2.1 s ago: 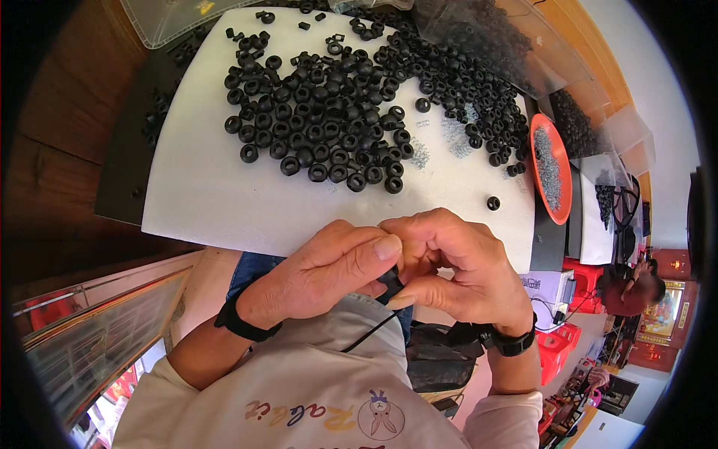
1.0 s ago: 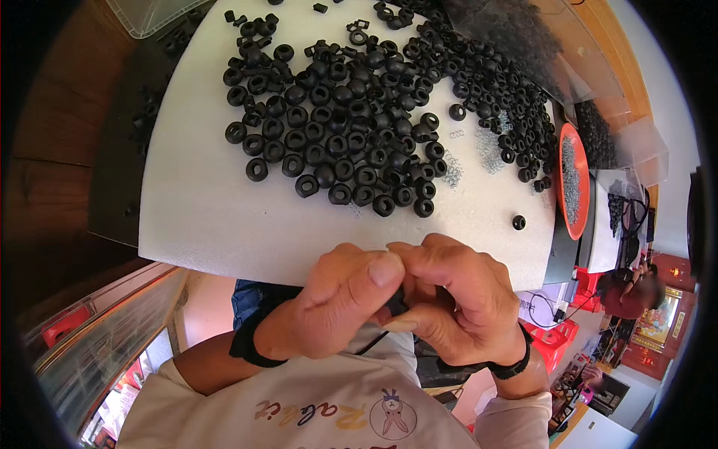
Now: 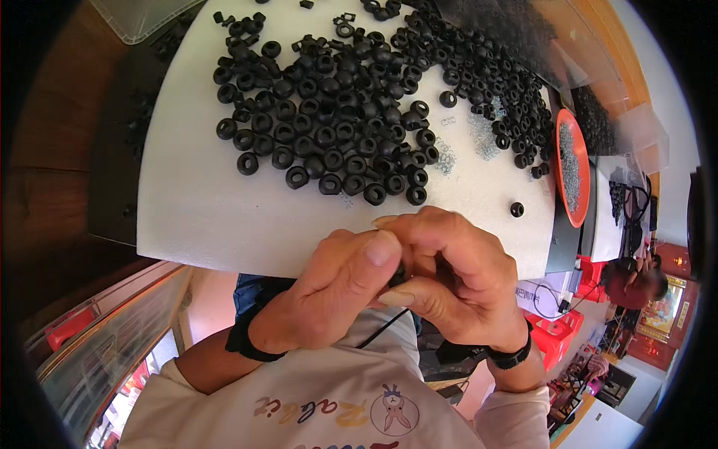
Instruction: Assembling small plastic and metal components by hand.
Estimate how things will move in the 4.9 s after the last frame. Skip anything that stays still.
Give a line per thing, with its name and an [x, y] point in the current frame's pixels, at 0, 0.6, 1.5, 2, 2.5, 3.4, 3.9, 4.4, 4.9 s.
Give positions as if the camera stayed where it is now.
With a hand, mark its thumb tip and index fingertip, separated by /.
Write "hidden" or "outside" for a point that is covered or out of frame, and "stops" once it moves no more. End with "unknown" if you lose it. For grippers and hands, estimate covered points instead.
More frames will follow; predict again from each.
black ball-shaped cord lock: [398, 275] [407, 252] hidden hidden hidden hidden hidden hidden hidden
black round cord lock shell: [448, 99] [448, 99] [448, 99] [453, 112] [479, 153] [420, 239] [412, 231] [400, 233] [424, 254]
small metal spring: [448, 120] [448, 120] [448, 120] hidden hidden hidden [428, 236] hidden hidden
left hand: [391, 242]/[402, 292] [380, 229]/[417, 284] [416, 255]/[422, 284] [418, 251]/[423, 283] [421, 246]/[425, 260] [399, 234]/[425, 221] [385, 216]/[417, 210] [376, 213]/[411, 206] [407, 240]/[429, 247]
right hand: [386, 298]/[391, 241] [430, 278]/[423, 244] [508, 137]/[499, 117] [460, 124]/[469, 115] [475, 166]/[488, 145] [466, 134]/[459, 121] [439, 225]/[437, 220] [422, 258]/[415, 209] [482, 191]/[484, 162]

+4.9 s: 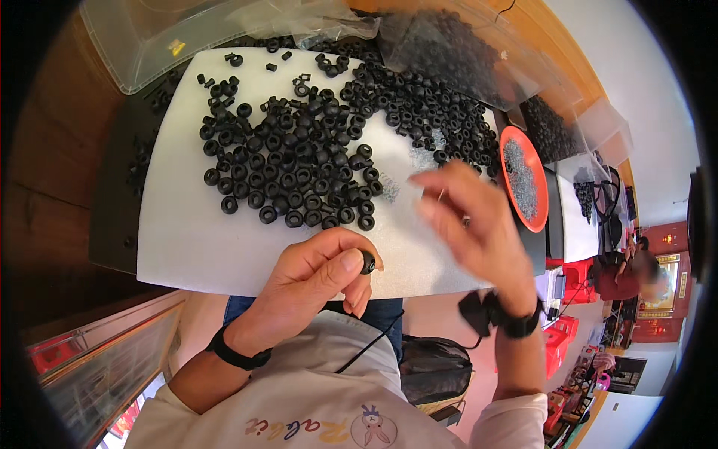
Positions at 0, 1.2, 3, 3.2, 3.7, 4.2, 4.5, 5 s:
black round cord lock shell: [366, 262] [378, 250] [380, 260] [381, 261] [386, 270] [387, 280] [388, 285] [387, 288]
small black plastic plunger: hidden [398, 157] [405, 267] [406, 272] [404, 281] [397, 288] [394, 294] [393, 288]
left hand: [354, 253]/[378, 261] [368, 252]/[383, 250] [368, 242]/[378, 265] [369, 243]/[379, 265] [376, 255]/[387, 274] [378, 263]/[383, 288] stops
right hand: [420, 210]/[418, 186] [403, 164]/[410, 155] [410, 279]/[405, 259] [404, 285]/[411, 262] [402, 296]/[415, 269] [392, 308]/[405, 280] [392, 306]/[399, 270] [387, 310]/[386, 272]

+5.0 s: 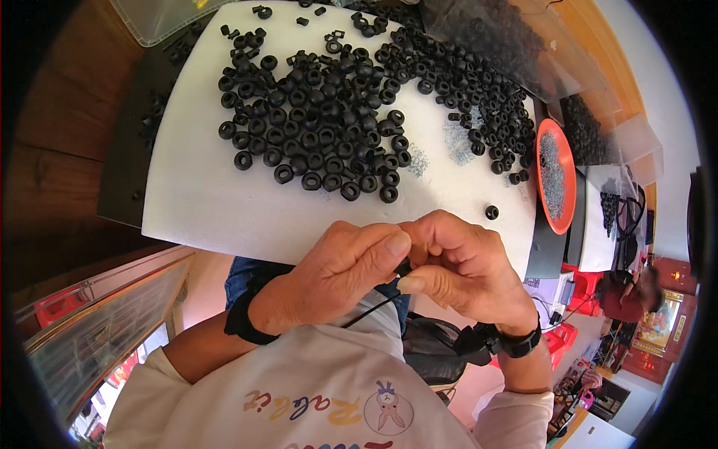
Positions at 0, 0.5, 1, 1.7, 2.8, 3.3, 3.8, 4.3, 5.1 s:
black round cord lock shell: [403, 267] [402, 249] [402, 249] [408, 266] [396, 272] [395, 255] [398, 256] [402, 254] [406, 262]
left hand: [403, 240]/[402, 266] [397, 220]/[385, 259] [396, 221]/[385, 262] [411, 250]/[395, 270] [400, 238]/[395, 277] [392, 215]/[400, 258] [395, 225]/[389, 261] [392, 225]/[402, 263] [401, 246]/[405, 264]
right hand: [399, 290]/[404, 249] [394, 277]/[418, 248] [409, 281]/[433, 261] [414, 294]/[431, 279] [396, 287]/[390, 249] [388, 271]/[386, 236] [384, 283]/[411, 253] [396, 280]/[420, 257] [407, 280]/[430, 266]

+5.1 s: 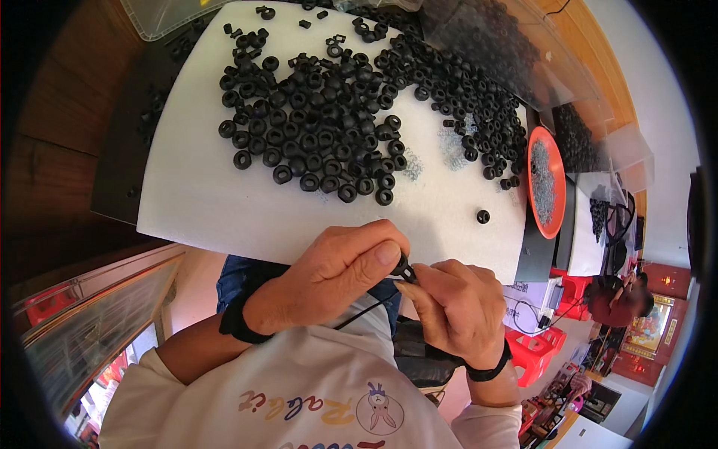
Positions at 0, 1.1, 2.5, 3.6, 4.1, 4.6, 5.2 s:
black round cord lock shell: [401, 265] [383, 260] [587, 28] hidden hidden hidden hidden
black round cord lock shell: [422, 93] [422, 93] [422, 93] [422, 93] [412, 113] [404, 230] [390, 230]
left hand: [397, 249]/[399, 267] [381, 228]/[377, 269] [391, 245]/[389, 276] [400, 249]/[394, 274] [399, 245]/[394, 273] [389, 218]/[398, 223] [373, 215]/[393, 229]
right hand: [401, 282]/[425, 268] [380, 277]/[383, 238] [593, 43]/[580, 41] [449, 117]/[442, 104] [423, 125]/[428, 114] [418, 241]/[419, 215] [468, 178]/[469, 164]

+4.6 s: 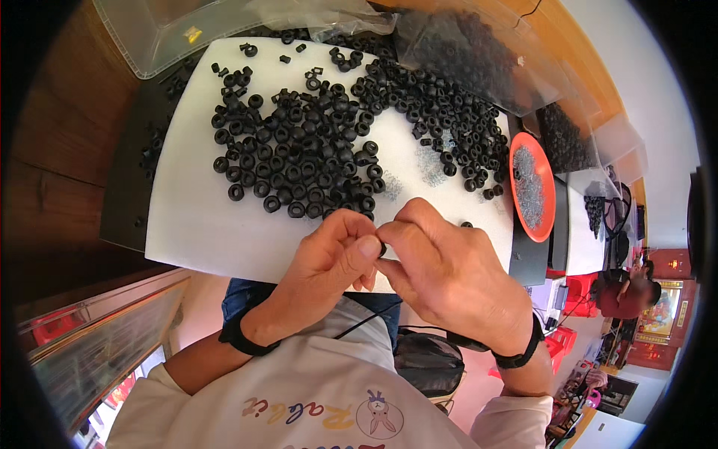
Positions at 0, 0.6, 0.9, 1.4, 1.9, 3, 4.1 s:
small metal spring: hidden hidden hidden hidden [450, 197] [407, 246] hidden
left hand: [368, 238]/[379, 242] [354, 236]/[375, 248] [359, 241]/[376, 251] [361, 244]/[375, 253] [361, 246]/[375, 253] [361, 240]/[376, 248] [364, 250]/[383, 253]
right hand: [398, 257]/[395, 234] [449, 192]/[448, 179] [442, 190]/[442, 177] [449, 206]/[450, 190] [459, 204]/[458, 194] [430, 251]/[433, 243] [370, 281]/[375, 236]

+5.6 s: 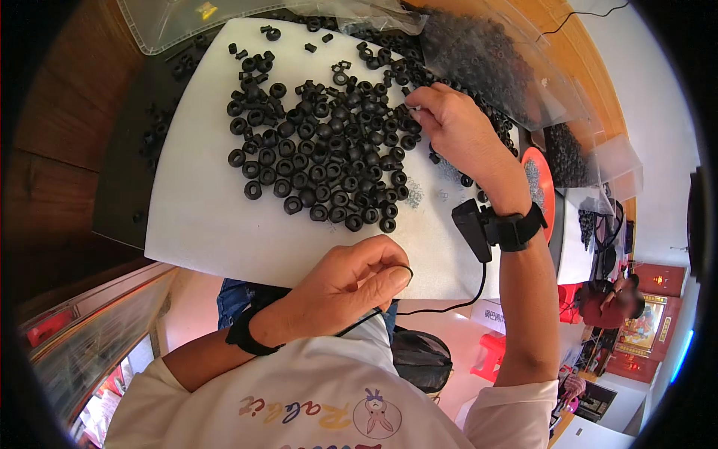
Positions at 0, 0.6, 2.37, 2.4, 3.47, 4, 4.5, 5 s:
black round cord lock shell: [408, 273] [399, 270] [407, 282] [406, 282] [407, 305] [402, 304] [400, 301] [402, 288]
small black plastic plunger: hidden [420, 118] [417, 290] [415, 290] [408, 314] hidden hidden hidden
left hand: [404, 277]/[406, 276] [393, 266]/[398, 271] [403, 274]/[403, 287] [403, 273]/[403, 287] [410, 292]/[406, 299] [409, 284]/[402, 300] [404, 280]/[412, 287] [403, 266]/[403, 284]
right hand: [427, 115]/[419, 105] [427, 126]/[427, 117] [413, 301]/[429, 285] [413, 302]/[428, 287] [404, 316]/[412, 274] [398, 316]/[397, 281] [390, 315]/[397, 279] [400, 297]/[397, 267]

